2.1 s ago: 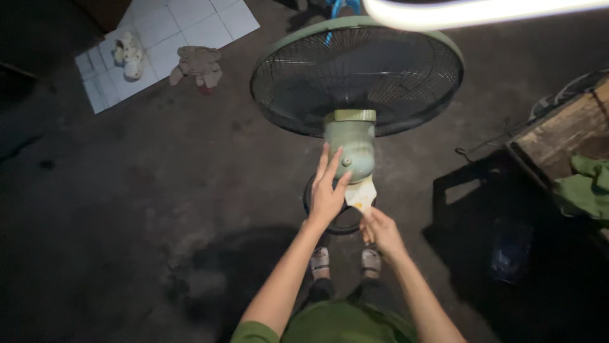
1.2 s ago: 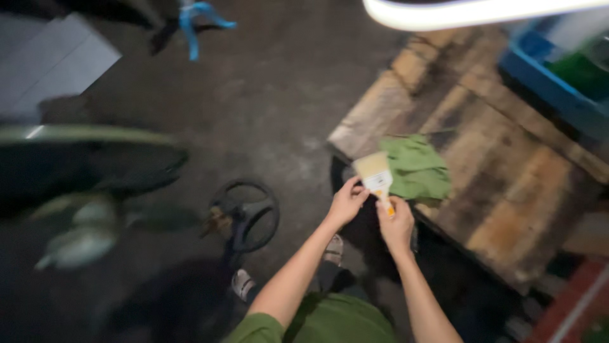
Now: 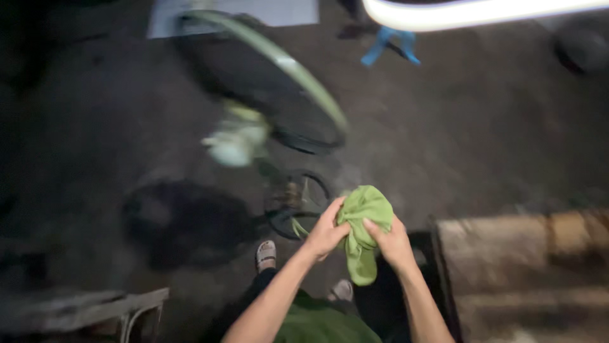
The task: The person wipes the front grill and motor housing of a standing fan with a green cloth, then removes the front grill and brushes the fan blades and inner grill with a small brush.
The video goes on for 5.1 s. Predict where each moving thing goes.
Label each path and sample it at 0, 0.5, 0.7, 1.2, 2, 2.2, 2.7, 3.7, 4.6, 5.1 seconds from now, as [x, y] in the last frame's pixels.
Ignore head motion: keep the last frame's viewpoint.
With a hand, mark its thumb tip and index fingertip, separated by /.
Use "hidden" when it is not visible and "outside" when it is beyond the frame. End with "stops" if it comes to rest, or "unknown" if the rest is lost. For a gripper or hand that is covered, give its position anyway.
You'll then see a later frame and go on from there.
green standing fan: [252, 110] [252, 110] [234, 149] [226, 159] [214, 151] [231, 153] [230, 146] [239, 150] [228, 147] [220, 144]
green cloth: [364, 224] [229, 179] [219, 212] [251, 203] [170, 189] [201, 181] [210, 184] [192, 175] [248, 207] [254, 200]
left hand: [353, 226]/[352, 195] [208, 192]/[193, 160] [214, 188]/[200, 161] [216, 199]/[205, 173] [162, 179]/[147, 156] [201, 181]/[189, 155] [196, 184]/[203, 159] [196, 197]/[195, 178] [218, 187]/[203, 146] [215, 183]/[203, 142]
right hand: [366, 222]/[367, 209] [220, 211]/[231, 190] [208, 212]/[220, 189] [238, 210]/[251, 199] [201, 207]/[218, 179] [234, 192]/[258, 172] [221, 180]/[258, 164] [227, 186]/[259, 167] [253, 200]/[260, 188] [263, 177]/[275, 170]

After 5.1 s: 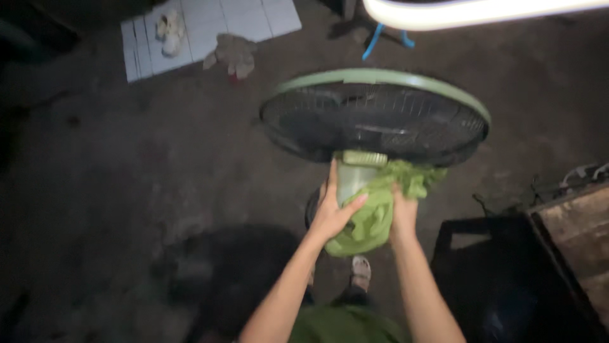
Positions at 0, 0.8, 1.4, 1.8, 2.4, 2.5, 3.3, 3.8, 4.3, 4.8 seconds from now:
green standing fan: [366, 152] [366, 146] [368, 153] [370, 151] [382, 150] [376, 144] [375, 139] [377, 159] [389, 149] [364, 154]
green cloth: [379, 208] [380, 202] [385, 208] [334, 233] [348, 233] [349, 233] [328, 159] [329, 185] [411, 191] [425, 118]
left hand: [365, 195]/[331, 155] [359, 175]/[334, 157] [364, 180]/[343, 152] [366, 179]/[341, 154] [331, 190]/[345, 198] [331, 200]/[353, 206] [337, 181]/[342, 165] [332, 202]/[318, 179] [350, 164]/[352, 157] [354, 90]/[346, 76]
right hand: [393, 180]/[394, 172] [390, 214]/[401, 197] [391, 195]/[384, 185] [378, 204]/[360, 192] [379, 213]/[363, 201] [373, 211]/[359, 208] [367, 180]/[392, 165] [368, 213]/[394, 192] [435, 203]/[455, 173] [420, 125]/[443, 98]

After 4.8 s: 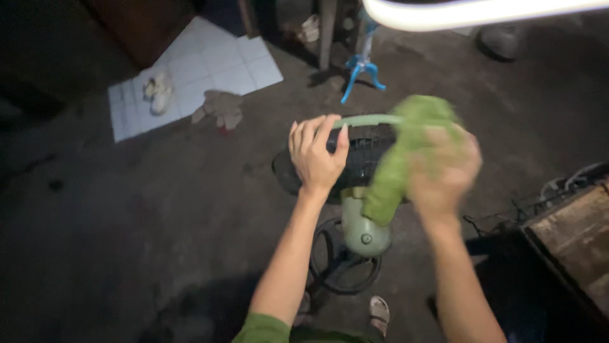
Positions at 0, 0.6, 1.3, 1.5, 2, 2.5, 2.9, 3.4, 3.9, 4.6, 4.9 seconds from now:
green standing fan: [362, 183] [366, 182] [374, 177] [374, 177] [372, 178] [372, 181] [387, 178] [378, 192] [379, 178] [376, 186] [380, 187]
green cloth: [411, 148] [437, 197] [441, 201] [401, 213] [437, 182] [437, 193] [350, 154] [289, 157] [298, 177] [323, 207] [318, 130]
left hand: [346, 128]/[338, 117] [338, 131]/[336, 116] [332, 131]/[329, 116] [331, 131]/[329, 114] [335, 134]/[330, 118] [333, 135]/[328, 118] [334, 139]/[325, 116] [307, 177]/[283, 159] [291, 170]/[306, 167] [312, 189]/[314, 188] [343, 173]/[323, 156]
right hand: [408, 154]/[424, 130] [447, 173]/[462, 165] [428, 182]/[422, 176] [406, 193]/[387, 188] [389, 182]/[440, 169] [429, 194]/[446, 179] [343, 215]/[349, 183] [378, 178]/[395, 131] [386, 148]/[414, 113] [371, 151]/[398, 115] [371, 150]/[399, 112]

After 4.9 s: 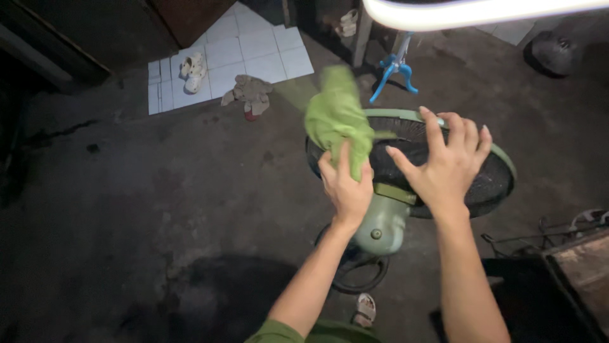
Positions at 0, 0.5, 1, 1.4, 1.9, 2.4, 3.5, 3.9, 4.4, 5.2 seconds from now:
green standing fan: [395, 187] [398, 184] [400, 183] [396, 183] [399, 181] [401, 183] [408, 183] [400, 184] [390, 178] [389, 173]
green cloth: [340, 122] [324, 182] [333, 194] [322, 180] [316, 166] [346, 197] [398, 121] [404, 136] [406, 224] [451, 210]
left hand: [360, 168]/[341, 149] [320, 174]/[306, 170] [334, 180]/[343, 185] [317, 171]/[307, 166] [312, 157]/[302, 153] [334, 180]/[348, 175] [407, 167]/[388, 138] [368, 139]/[372, 110] [413, 166]/[386, 101] [405, 164]/[376, 101]
right hand: [390, 148]/[424, 111] [388, 145]/[420, 107] [391, 144]/[426, 109] [392, 145]/[428, 109] [393, 145]/[429, 111] [395, 145]/[430, 111] [413, 150]/[440, 104] [402, 194]/[410, 160] [408, 218]/[408, 211] [465, 211]/[465, 201]

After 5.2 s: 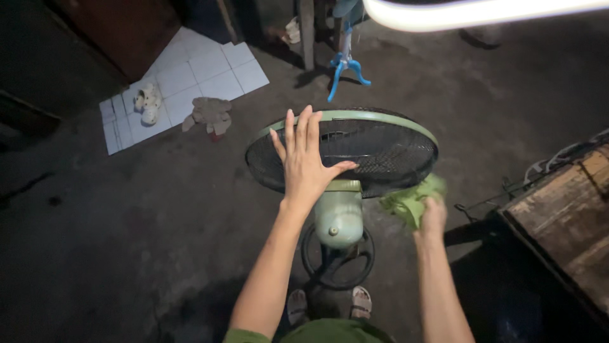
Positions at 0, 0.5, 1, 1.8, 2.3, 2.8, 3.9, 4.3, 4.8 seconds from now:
green standing fan: [341, 178] [339, 181] [345, 186] [357, 187] [362, 192] [378, 210] [404, 256] [390, 232] [378, 205]
green cloth: [414, 200] [356, 128] [449, 178] [441, 228] [419, 287] [347, 341] [485, 204] [439, 206] [378, 203]
left hand: [355, 167]/[315, 114] [349, 170]/[315, 123] [367, 195]/[314, 167] [359, 235]/[325, 208] [334, 219]/[305, 185] [325, 214]/[312, 208] [334, 289]/[307, 259] [299, 267]/[302, 250] [286, 234]/[291, 223]
right hand: [426, 199]/[425, 189] [371, 168]/[375, 157] [460, 192]/[454, 155] [456, 218]/[461, 171] [434, 293]/[463, 249] outside/[373, 316] [477, 238]/[504, 200] [417, 249]/[433, 221] [370, 245]/[381, 229]

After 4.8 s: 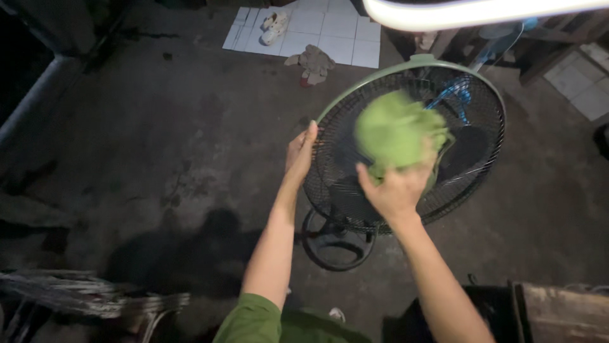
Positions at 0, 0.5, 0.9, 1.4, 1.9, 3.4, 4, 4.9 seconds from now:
green standing fan: [400, 152] [395, 136] [386, 120] [383, 98] [374, 90] [346, 96] [350, 97] [361, 94]
green cloth: [400, 133] [359, 84] [393, 95] [395, 37] outside [399, 155] [411, 82] [377, 57]
left hand: [313, 123]/[322, 131] [307, 108]/[314, 111] [301, 102]/[315, 113] [295, 93]/[308, 101] [287, 86]/[299, 99] [248, 87]/[251, 91] [258, 92]/[274, 102] [279, 88]/[290, 99]
right hand: [372, 169]/[388, 154] [374, 122]/[373, 114] [370, 134]/[371, 130] [369, 82]/[382, 67] [402, 4]/outside [409, 147]/[419, 139] [409, 85]/[416, 82] [371, 67]/[403, 27]

